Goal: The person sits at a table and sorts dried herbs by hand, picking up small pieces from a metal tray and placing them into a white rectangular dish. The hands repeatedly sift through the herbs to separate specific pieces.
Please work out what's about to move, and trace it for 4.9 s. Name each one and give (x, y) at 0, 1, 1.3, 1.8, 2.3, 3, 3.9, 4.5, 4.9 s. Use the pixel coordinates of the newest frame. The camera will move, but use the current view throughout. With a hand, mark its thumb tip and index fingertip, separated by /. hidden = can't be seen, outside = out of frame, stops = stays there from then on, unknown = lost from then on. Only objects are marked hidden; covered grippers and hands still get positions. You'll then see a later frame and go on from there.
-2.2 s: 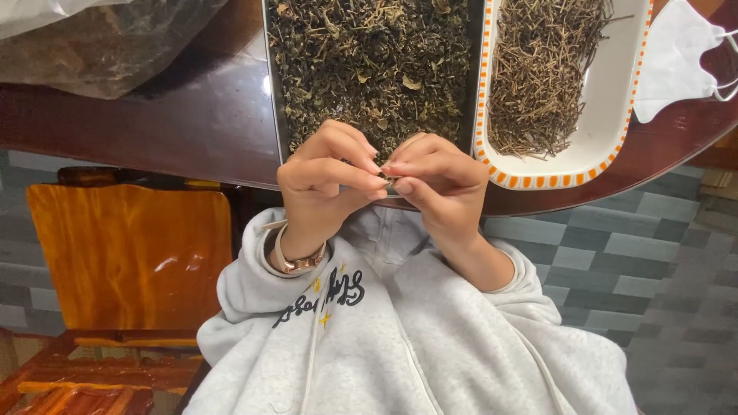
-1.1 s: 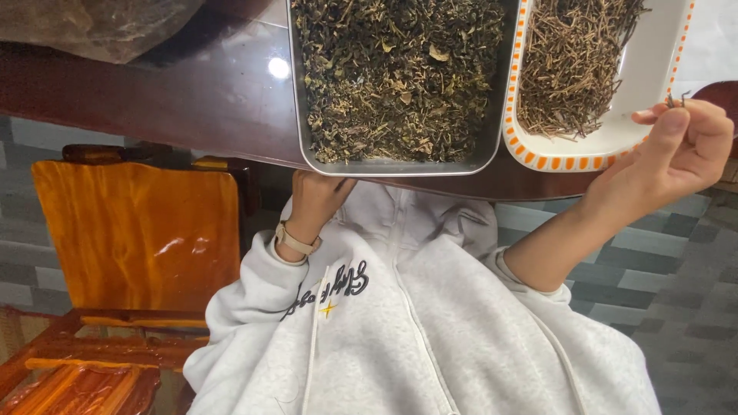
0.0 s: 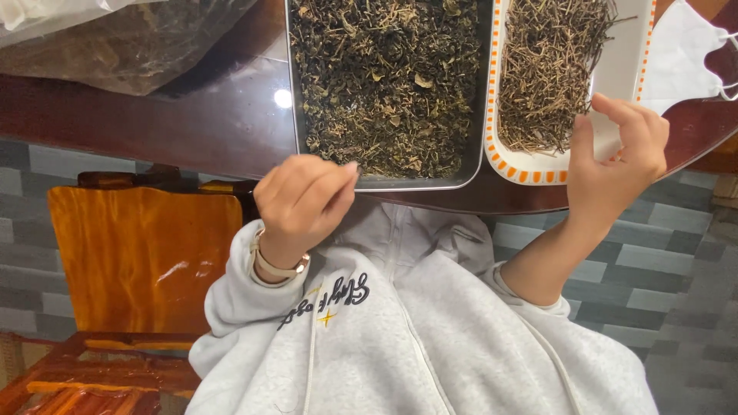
left hand: (356, 165)/(349, 173) (379, 86)/(368, 109) (382, 102)/(376, 117) (385, 145)/(408, 137) (377, 110)/(381, 108) (363, 87)/(351, 111) (377, 142)/(366, 145) (364, 152)/(359, 153) (376, 156)/(373, 159)
right hand: (585, 114)/(595, 100) (531, 125)/(541, 113) (523, 132)/(533, 120) (495, 137)/(507, 119) (479, 141)/(482, 130) (425, 121)/(431, 128) (421, 135)/(427, 142) (436, 122)/(436, 133) (437, 127)/(428, 135)

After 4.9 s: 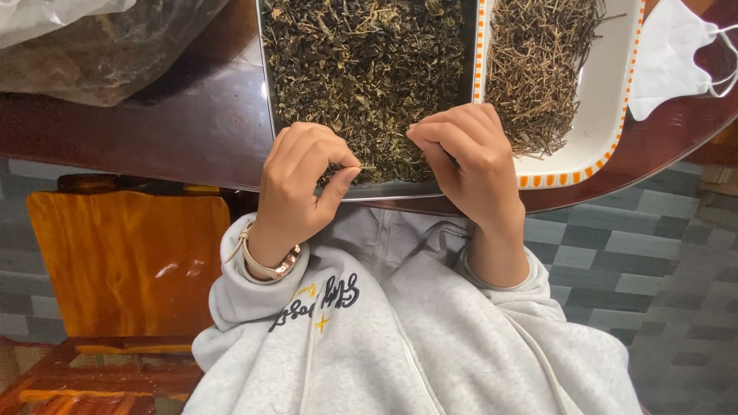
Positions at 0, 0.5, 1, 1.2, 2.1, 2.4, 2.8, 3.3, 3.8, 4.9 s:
thin dried herb stem: (363, 168) (365, 169) (387, 177) (391, 180) hidden hidden hidden hidden hidden hidden
left hand: (357, 164)/(354, 166) (357, 164)/(353, 168) (377, 173)/(376, 176) (385, 179)/(382, 179) (387, 149)/(375, 143) (364, 132)/(362, 150) (365, 146)/(366, 144) (357, 144)/(371, 133) (355, 136)/(363, 133) (379, 147)/(383, 155)
right hand: (420, 131)/(411, 139) (423, 135)/(420, 146) (400, 173)/(400, 184) (401, 171)/(400, 181) (444, 107)/(440, 113) (409, 105)/(397, 117) (407, 112)/(414, 131) (407, 119)/(402, 127) (410, 125)/(407, 129) (408, 135)/(402, 145)

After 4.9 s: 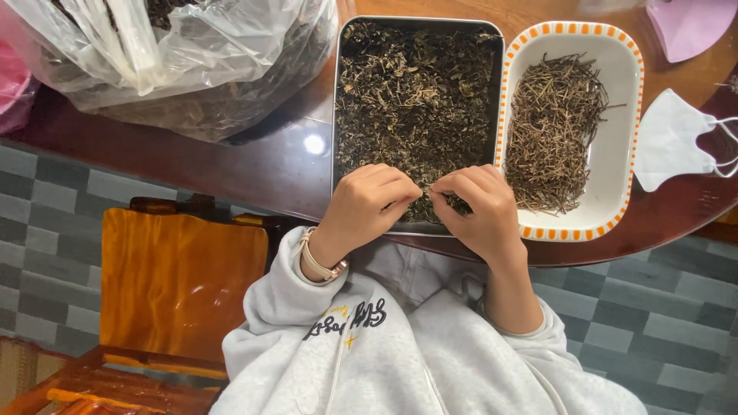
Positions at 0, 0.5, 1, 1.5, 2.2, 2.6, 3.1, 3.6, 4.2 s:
left hand: (414, 192)/(417, 198) (425, 201)/(429, 205) (419, 198)/(418, 190) (417, 201)/(407, 198) (391, 168)/(392, 155) (393, 148)/(406, 83) (410, 187)/(441, 145) (410, 175)/(401, 160) (397, 180)/(398, 184)
right hand: (438, 185)/(433, 192) (434, 194)/(432, 196) (434, 196)/(431, 196) (429, 197)/(425, 202) (489, 188)/(490, 193) (543, 163)/(548, 158) (528, 169)/(527, 171) (500, 179)/(502, 181) (454, 183)/(447, 179)

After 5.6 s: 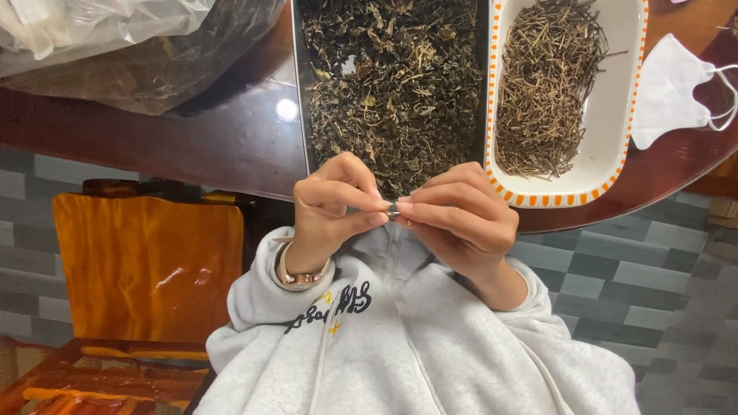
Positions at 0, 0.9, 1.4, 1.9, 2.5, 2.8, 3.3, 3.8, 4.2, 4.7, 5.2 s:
small dried herb sprig: (392, 211) (409, 191) hidden hidden hidden hidden hidden hidden hidden hidden hidden
small dried herb sprig: hidden hidden hidden hidden hidden hidden (413, 164) (407, 154) (402, 163) (396, 180) (398, 189)
left hand: (388, 217)/(382, 208) (410, 189)/(411, 189) (366, 161)/(359, 151) (358, 135)/(368, 123) (365, 129)/(363, 122) (360, 165)/(356, 163) (368, 159)/(362, 163) (368, 141)/(363, 137) (380, 161)/(384, 166) (395, 181)/(394, 181) (397, 191)/(395, 193)
right hand: (402, 209)/(399, 213) (406, 184)/(412, 183) (552, 113)/(558, 113) (428, 179)/(433, 146) (386, 158)/(386, 149) (393, 148)/(393, 155) (418, 160)/(417, 161) (413, 151)/(414, 153) (408, 159)/(405, 161) (407, 175)/(396, 184) (405, 190)/(397, 194)

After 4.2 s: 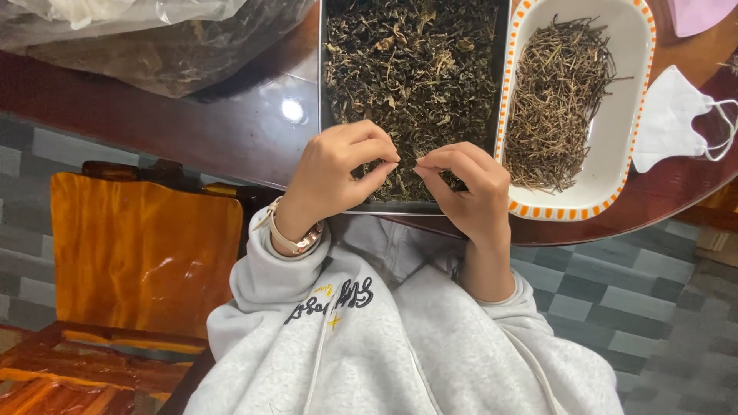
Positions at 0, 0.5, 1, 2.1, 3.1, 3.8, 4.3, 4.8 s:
small dried herb sprig: (415, 164) (409, 179) (411, 188) hidden hidden hidden hidden hidden
left hand: (394, 160)/(398, 165) (408, 181)/(407, 180) (409, 190)/(408, 191) (396, 131)/(404, 125) (388, 161)/(388, 168) (398, 164)/(397, 167) (400, 160)/(398, 165) (402, 175)/(404, 164)
right hand: (421, 161)/(418, 162) (421, 175)/(409, 182) (418, 189)/(410, 193) (545, 129)/(552, 118) (419, 156)/(420, 151) (427, 153)/(424, 156) (418, 164)/(410, 167) (550, 134)/(558, 124)

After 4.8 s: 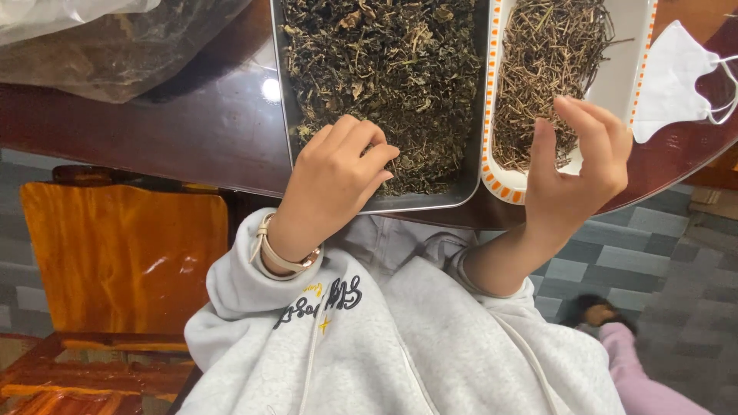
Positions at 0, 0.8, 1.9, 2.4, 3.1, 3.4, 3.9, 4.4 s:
small dried herb sprig: hidden hidden (394, 170) (392, 183) (389, 188) (387, 178) (390, 174) (389, 185)
left hand: (387, 168)/(388, 158) (385, 163)/(383, 174) (380, 165)/(385, 172) (383, 176)/(387, 186) (386, 180)/(387, 187) (385, 180)/(388, 175) (386, 174)/(389, 172) (383, 180)/(389, 164)
right hand: (546, 114)/(554, 103) (399, 179)/(397, 178) (405, 171)/(405, 181) (406, 173)/(400, 187) (402, 179)/(393, 192) (405, 176)/(404, 188) (407, 195)/(406, 204) (402, 181)/(394, 189)

